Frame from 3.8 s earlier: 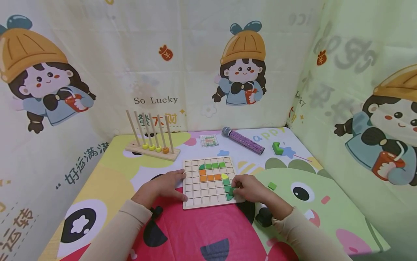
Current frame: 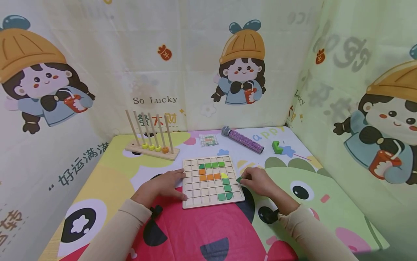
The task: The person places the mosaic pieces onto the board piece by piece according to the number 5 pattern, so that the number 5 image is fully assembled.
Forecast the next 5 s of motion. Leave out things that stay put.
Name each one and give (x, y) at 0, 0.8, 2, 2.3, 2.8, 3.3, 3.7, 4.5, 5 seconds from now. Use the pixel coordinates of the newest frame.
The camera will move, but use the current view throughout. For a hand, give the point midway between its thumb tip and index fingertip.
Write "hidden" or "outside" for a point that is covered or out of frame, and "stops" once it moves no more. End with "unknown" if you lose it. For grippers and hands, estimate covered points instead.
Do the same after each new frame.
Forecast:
dark green square tile: (239, 180) (216, 194) (213, 198) stops
right hand: (242, 183) (217, 195) (214, 200) (214, 200) (219, 197) (238, 191) (254, 191) (270, 195) (269, 195)

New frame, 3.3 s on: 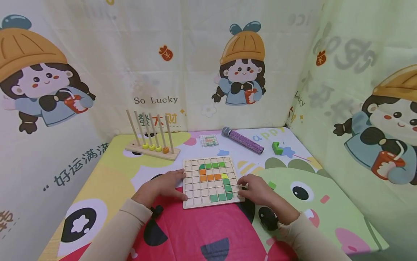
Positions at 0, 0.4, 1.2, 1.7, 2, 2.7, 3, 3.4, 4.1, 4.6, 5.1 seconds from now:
dark green quarter-circle tile: hidden hidden (267, 192) (266, 191) (260, 191) (231, 188) (215, 194) (206, 198) stops
right hand: (238, 191) (254, 192) (270, 196) (269, 195) (261, 194) (234, 190) (217, 197) (206, 201) (206, 202) (209, 196) (230, 188)

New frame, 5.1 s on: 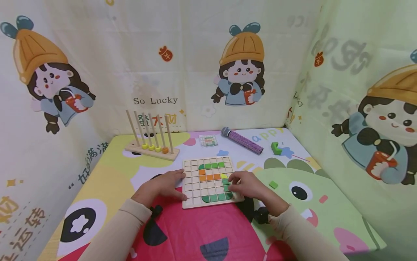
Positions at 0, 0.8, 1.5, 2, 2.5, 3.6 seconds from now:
light green square tile: (273, 185) (273, 184) (273, 183) (266, 181) (246, 178) (205, 188)
right hand: (229, 187) (261, 183) (276, 187) (268, 186) (246, 182) (206, 189)

